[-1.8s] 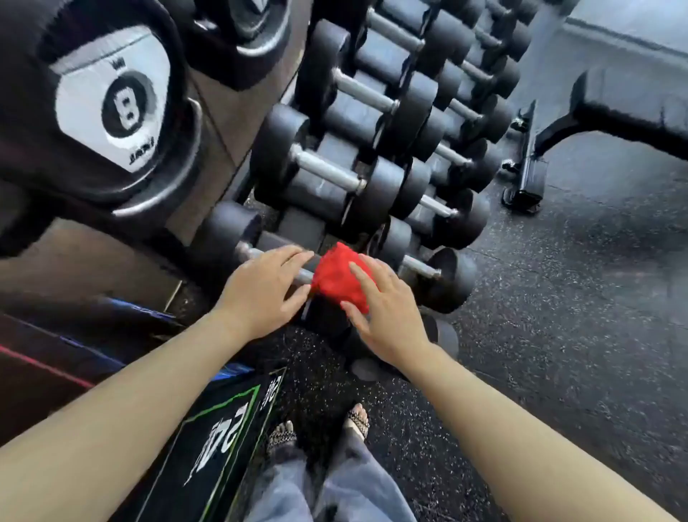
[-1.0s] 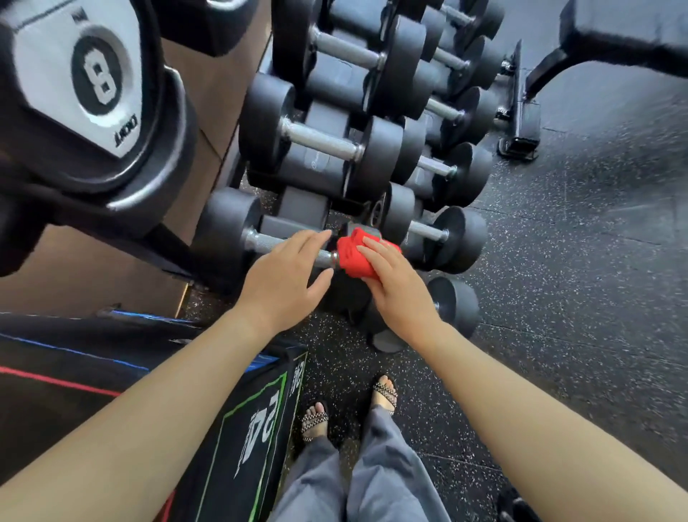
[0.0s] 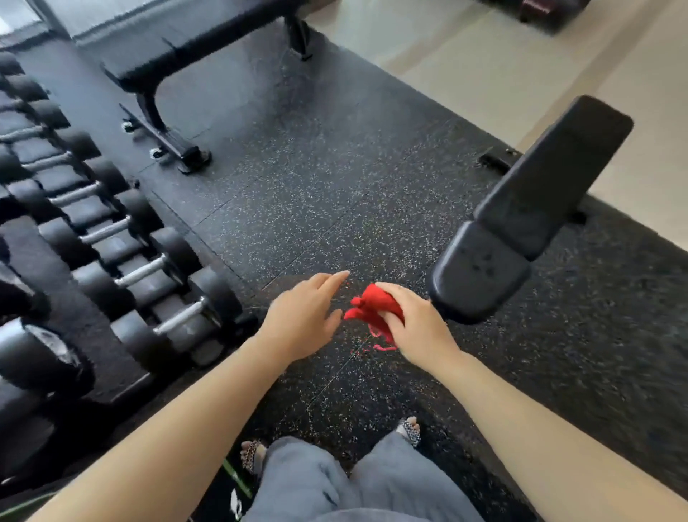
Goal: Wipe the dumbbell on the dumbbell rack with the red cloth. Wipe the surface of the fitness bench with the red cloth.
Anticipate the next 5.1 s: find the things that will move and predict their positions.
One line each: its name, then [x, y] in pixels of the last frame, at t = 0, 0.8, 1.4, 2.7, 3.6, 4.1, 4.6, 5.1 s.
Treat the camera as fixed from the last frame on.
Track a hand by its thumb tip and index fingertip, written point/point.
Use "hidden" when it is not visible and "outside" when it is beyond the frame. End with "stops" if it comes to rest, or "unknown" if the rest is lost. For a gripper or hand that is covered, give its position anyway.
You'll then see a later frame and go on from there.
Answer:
red cloth: [375, 310] [650, 222] outside outside [617, 114] [609, 118] [601, 114] [606, 113]
left hand: [343, 302]/[350, 259] [611, 212]/[621, 179] outside outside [613, 120]/[602, 111] [602, 124]/[591, 114] stops
right hand: [382, 307]/[374, 281] [656, 220]/[645, 204] outside outside [620, 118]/[611, 105] [612, 120]/[606, 109] [602, 113]/[594, 104] [607, 113]/[599, 106]

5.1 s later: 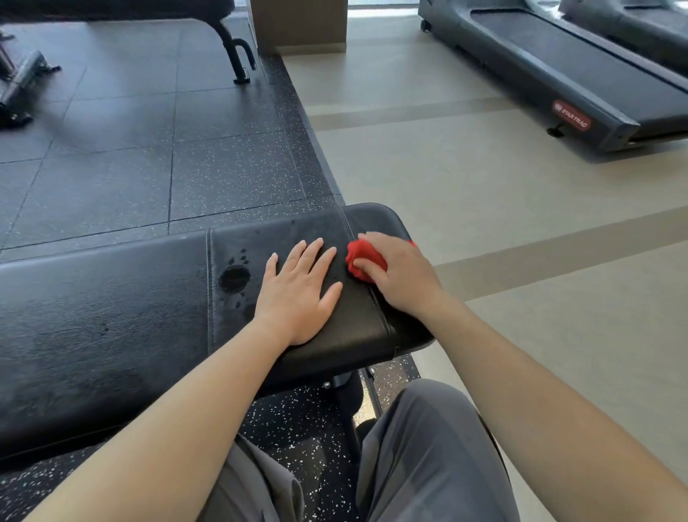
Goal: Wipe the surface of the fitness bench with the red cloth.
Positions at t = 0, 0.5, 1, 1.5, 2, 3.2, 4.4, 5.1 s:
red cloth: [368, 258] [376, 248] [370, 236] [374, 186] [365, 233] [364, 262] [389, 267] [392, 274]
left hand: [338, 278]/[332, 241] [340, 267]/[331, 234] [341, 253]/[331, 219] [340, 252]/[330, 218] [341, 252]/[331, 219] [327, 284]/[319, 247] [344, 277]/[328, 243] [344, 277]/[329, 243]
right hand: [356, 258]/[359, 234] [364, 255]/[365, 225] [355, 246]/[365, 214] [367, 192]/[361, 178] [354, 246]/[365, 216] [354, 272]/[361, 239] [364, 269]/[378, 236] [379, 280]/[386, 249]

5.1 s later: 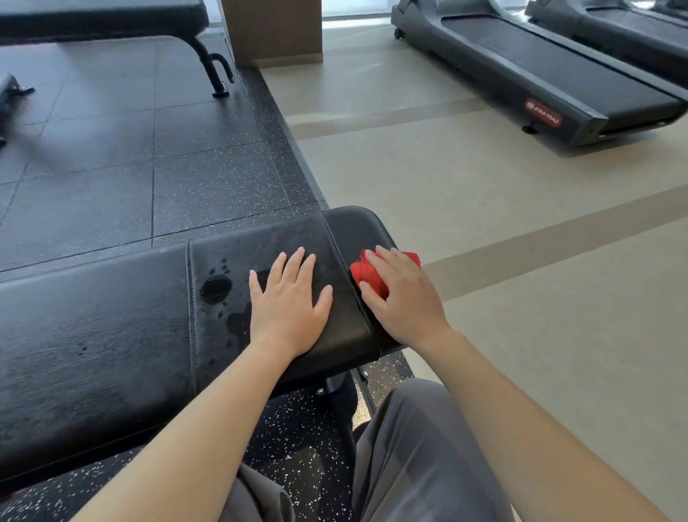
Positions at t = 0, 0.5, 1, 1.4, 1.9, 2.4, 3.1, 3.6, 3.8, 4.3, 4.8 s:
red cloth: [374, 274] [362, 224] [384, 285] [380, 301] [363, 277] [348, 268] [326, 227] [331, 241] [323, 222] [322, 239] [315, 240]
left hand: [327, 281]/[310, 248] [327, 280]/[312, 246] [328, 281]/[311, 246] [329, 281]/[312, 247] [317, 290]/[301, 253] [316, 290]/[298, 252] [299, 273]/[283, 241] [300, 273]/[284, 240] [300, 273]/[284, 240] [282, 266]/[264, 234] [282, 266]/[265, 234]
right hand: [362, 281]/[367, 250] [351, 225]/[357, 213] [370, 293]/[371, 269] [364, 309]/[365, 283] [345, 287]/[350, 261] [332, 279]/[332, 252] [312, 237]/[315, 212] [320, 251]/[320, 227] [307, 229]/[309, 209] [308, 252]/[309, 226] [302, 254]/[302, 230]

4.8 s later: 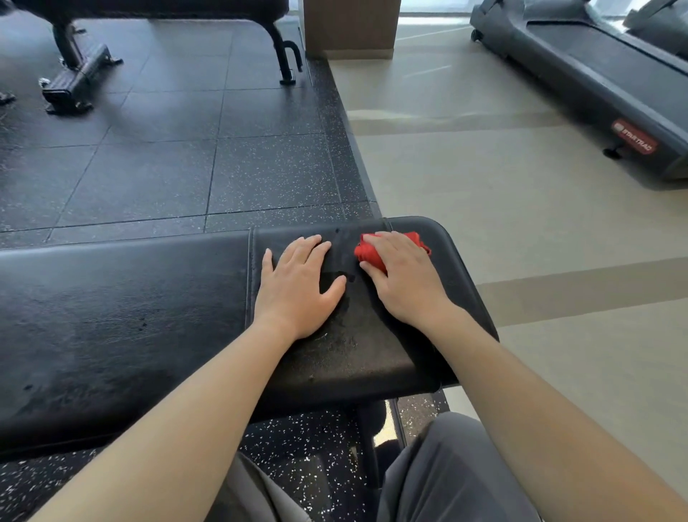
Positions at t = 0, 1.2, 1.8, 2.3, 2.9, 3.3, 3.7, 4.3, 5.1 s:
red cloth: [378, 250] [376, 252] [347, 242] [341, 223] [358, 272] [356, 277] [358, 271] [327, 261] [314, 292]
left hand: [342, 272]/[328, 235] [342, 273]/[328, 237] [312, 277]/[303, 237] [313, 278]/[302, 236] [314, 298]/[312, 262] [314, 300]/[312, 265] [318, 306]/[313, 268] [280, 284]/[268, 246] [270, 287]/[268, 252]
right hand: [364, 262]/[366, 236] [358, 264]/[360, 234] [326, 255]/[330, 226] [321, 229]/[326, 210] [337, 282]/[341, 257] [339, 293]/[339, 261] [342, 288]/[339, 256] [307, 276]/[310, 246] [292, 303]/[301, 269]

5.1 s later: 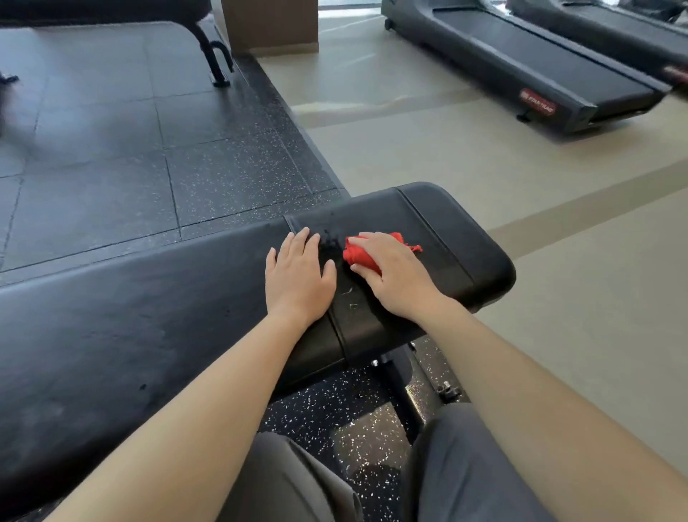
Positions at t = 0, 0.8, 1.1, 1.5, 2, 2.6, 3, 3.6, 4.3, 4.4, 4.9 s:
red cloth: [368, 252] [329, 213] [336, 233] [322, 222] [295, 214] [328, 253] [356, 301] [378, 286] [413, 254] [423, 254] [402, 299]
left hand: [327, 256]/[313, 228] [309, 254]/[287, 224] [309, 254]/[287, 224] [307, 261]/[291, 234] [293, 282]/[279, 251] [291, 284]/[279, 253] [290, 288]/[279, 258] [320, 304]/[307, 270] stops
right hand: [352, 264]/[350, 236] [316, 223]/[313, 200] [323, 245]/[318, 221] [310, 236]/[305, 211] [279, 224]/[276, 216] [317, 268]/[310, 242] [348, 325]/[333, 292] [372, 306]/[362, 274] [404, 267]/[396, 240] [411, 264]/[405, 238] [397, 319]/[382, 288]

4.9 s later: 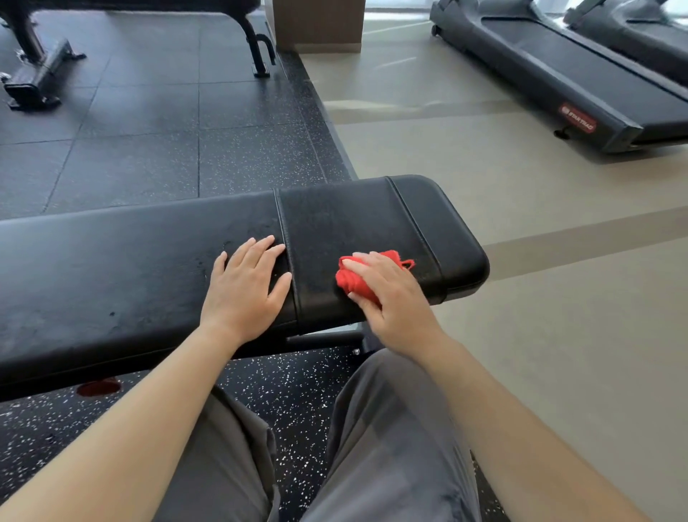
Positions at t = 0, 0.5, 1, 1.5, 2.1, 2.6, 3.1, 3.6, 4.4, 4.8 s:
red cloth: [362, 276] [317, 297] [322, 284] [306, 308] [292, 278] [285, 258] [293, 200] [292, 249] [268, 199] [265, 203]
left hand: [286, 271]/[281, 242] [282, 269]/[283, 241] [242, 276]/[250, 249] [241, 276]/[251, 251] [239, 274]/[237, 243] [238, 274]/[237, 242] [238, 275]/[237, 244] [239, 275]/[237, 244] [239, 275]/[229, 238] [239, 275]/[231, 241]
right hand: [354, 293]/[347, 263] [300, 320]/[296, 285] [306, 302]/[304, 271] [289, 337]/[280, 297] [273, 296]/[274, 264] [270, 276]/[267, 245] [286, 205]/[275, 181] [279, 264]/[274, 238] [251, 207]/[254, 187] [255, 216]/[254, 193]

